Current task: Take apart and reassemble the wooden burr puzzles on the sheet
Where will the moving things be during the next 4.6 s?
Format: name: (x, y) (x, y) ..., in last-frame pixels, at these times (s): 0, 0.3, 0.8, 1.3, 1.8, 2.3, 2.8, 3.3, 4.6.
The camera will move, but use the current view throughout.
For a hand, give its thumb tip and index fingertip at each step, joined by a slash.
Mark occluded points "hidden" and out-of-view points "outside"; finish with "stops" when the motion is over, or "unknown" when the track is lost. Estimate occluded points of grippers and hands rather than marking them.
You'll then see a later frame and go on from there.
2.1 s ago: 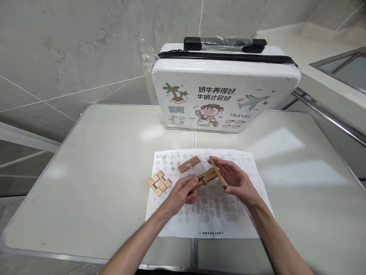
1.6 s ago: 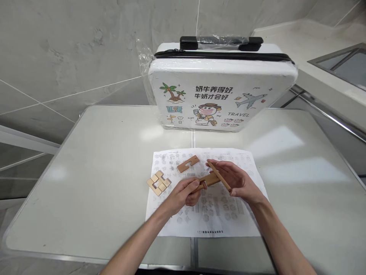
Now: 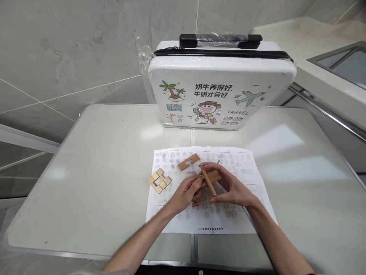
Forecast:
flat wooden puzzle slat with notch: (210, 178) (210, 178) (209, 178) (209, 178) (203, 180) (199, 176) (197, 172) (195, 168) (199, 174)
flat wooden puzzle slat with center slot: (208, 181) (211, 180) (210, 181) (208, 179) (205, 179) (200, 173) (199, 169) (196, 166) (199, 169)
flat wooden puzzle slat with notch: (188, 162) (188, 162) (188, 162) (188, 162) (186, 163) (189, 164) (222, 157) (224, 170) (211, 171)
left hand: (203, 179)/(203, 189) (204, 179)/(204, 189) (204, 180)/(204, 189) (203, 179)/(207, 188) (201, 184)/(211, 191) (198, 180)/(208, 182) (195, 176)/(207, 176) (193, 172)/(204, 173) (201, 177)/(211, 178)
right hand: (210, 203)/(204, 168) (213, 202)/(205, 166) (212, 202)/(204, 167) (223, 199)/(204, 165) (200, 173)/(192, 161) (200, 170)/(191, 166) (224, 155)/(220, 158) (220, 165)/(219, 169) (217, 172)/(206, 165)

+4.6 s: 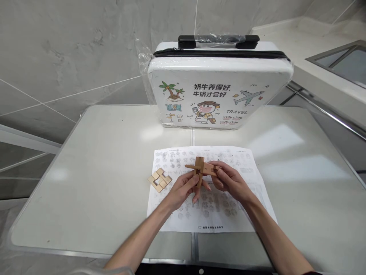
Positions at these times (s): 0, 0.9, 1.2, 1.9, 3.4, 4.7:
flat wooden puzzle slat with notch: (198, 173) (203, 178) (203, 178) (211, 162) (244, 148) (244, 148)
flat wooden puzzle slat with center slot: (198, 168) (205, 173) (204, 174) (211, 163) (245, 150) (244, 148)
flat wooden puzzle slat with notch: (210, 170) (199, 173) (199, 173) (211, 162) (244, 149) (243, 148)
small light wooden block burr puzzle: (160, 180) (160, 180) (160, 180) (160, 180) (160, 180) (196, 179)
left hand: (200, 175)/(210, 177) (207, 188)/(210, 192) (205, 188)/(208, 196) (200, 182)/(205, 195) (198, 187)/(193, 190) (203, 187)/(202, 167)
right hand: (217, 170)/(205, 165) (208, 172)/(205, 177) (208, 173)/(206, 180) (216, 168)/(217, 180) (232, 154)/(230, 155) (208, 167)/(207, 168)

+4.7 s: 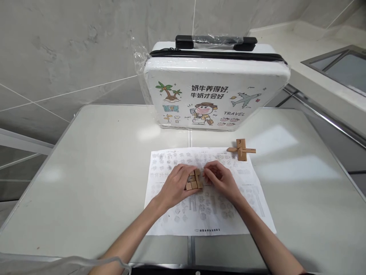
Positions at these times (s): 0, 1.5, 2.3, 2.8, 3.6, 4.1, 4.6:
small light wooden block burr puzzle: (193, 182) (191, 179) (184, 170) (188, 174) (193, 184) (197, 187) (193, 183)
left hand: (200, 190)/(200, 169) (199, 196)/(193, 169) (192, 179)/(182, 160) (195, 188)/(186, 164) (200, 202)/(196, 174) (202, 208)/(200, 179) (200, 201)/(195, 173)
right hand: (206, 169)/(204, 171) (199, 183)/(196, 176) (192, 188)/(191, 178) (200, 192)/(200, 178) (201, 190)/(201, 177) (199, 194)/(200, 180) (200, 184)/(197, 183)

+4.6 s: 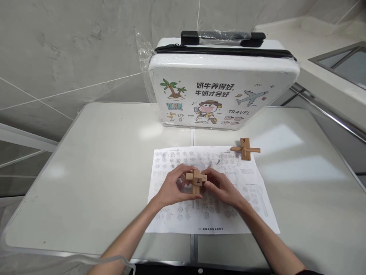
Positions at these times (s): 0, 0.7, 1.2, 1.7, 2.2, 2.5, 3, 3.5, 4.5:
small light wooden block burr puzzle: (196, 181) (196, 183) (203, 169) (225, 151) (228, 151) stops
left hand: (204, 199)/(198, 172) (203, 198)/(201, 172) (201, 188)/(195, 162) (198, 179)/(194, 168) (197, 178)/(196, 171) (197, 177)/(196, 173) (197, 175)/(197, 174) stops
right hand: (203, 182)/(200, 182) (203, 180)/(206, 194) (209, 170)/(209, 187) (229, 154)/(225, 160) (231, 154)/(228, 157) (232, 153)/(227, 158) (208, 168)/(206, 173) stops

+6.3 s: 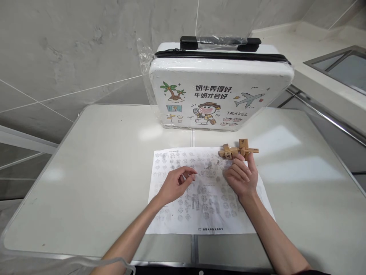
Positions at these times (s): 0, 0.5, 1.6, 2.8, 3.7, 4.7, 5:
flat wooden puzzle slat with notch: (244, 148) (244, 148) (198, 182) (194, 179) (200, 174) (202, 160) (199, 162)
flat wooden puzzle slat with center slot: (246, 150) (246, 150) (198, 184) (197, 181) (199, 175) (204, 165) (203, 167)
flat wooden puzzle slat with notch: (244, 150) (243, 149) (199, 179) (196, 179) (192, 170) (171, 157) (167, 156)
left hand: (195, 175)/(197, 176) (195, 175)/(197, 176) (201, 206)/(200, 167) (203, 202)/(196, 164) (199, 191)/(194, 177) (171, 157)/(169, 155) (166, 157)/(166, 156)
right hand: (248, 151)/(247, 161) (245, 151)/(244, 158) (196, 192)/(202, 199) (205, 174)/(206, 186) (206, 177)/(202, 188) (209, 167)/(207, 177) (208, 169)/(206, 180)

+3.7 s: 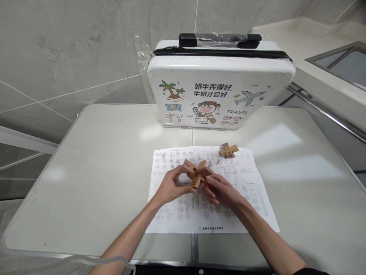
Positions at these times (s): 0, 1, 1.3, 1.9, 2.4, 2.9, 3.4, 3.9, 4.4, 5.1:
flat wooden puzzle slat with notch: (200, 173) (201, 160) (199, 161) (194, 166) (188, 173) (194, 178) (194, 180) (193, 177) (194, 177) (192, 169)
flat wooden puzzle slat with center slot: (198, 175) (204, 164) (203, 166) (199, 171) (195, 179) (195, 181) (197, 185) (204, 183) (208, 183) (212, 177)
flat wooden puzzle slat with notch: (192, 170) (170, 157) (167, 156) stops
left hand: (199, 190)/(194, 176) (170, 156)/(169, 155) (166, 157)/(166, 156) (164, 155)/(163, 157) (179, 164)/(183, 161) (184, 168)/(186, 168) (185, 169)/(188, 171) (183, 167)/(187, 170) (184, 169)/(188, 170) (181, 163)/(182, 165)
right hand: (206, 177)/(202, 188) (209, 166)/(207, 177) (207, 168)/(206, 179) (204, 173)/(203, 184) (200, 181)/(202, 191) (204, 188)/(194, 171) (204, 190)/(199, 176) (205, 179)/(204, 178) (208, 181)/(208, 178) (210, 172)/(206, 161)

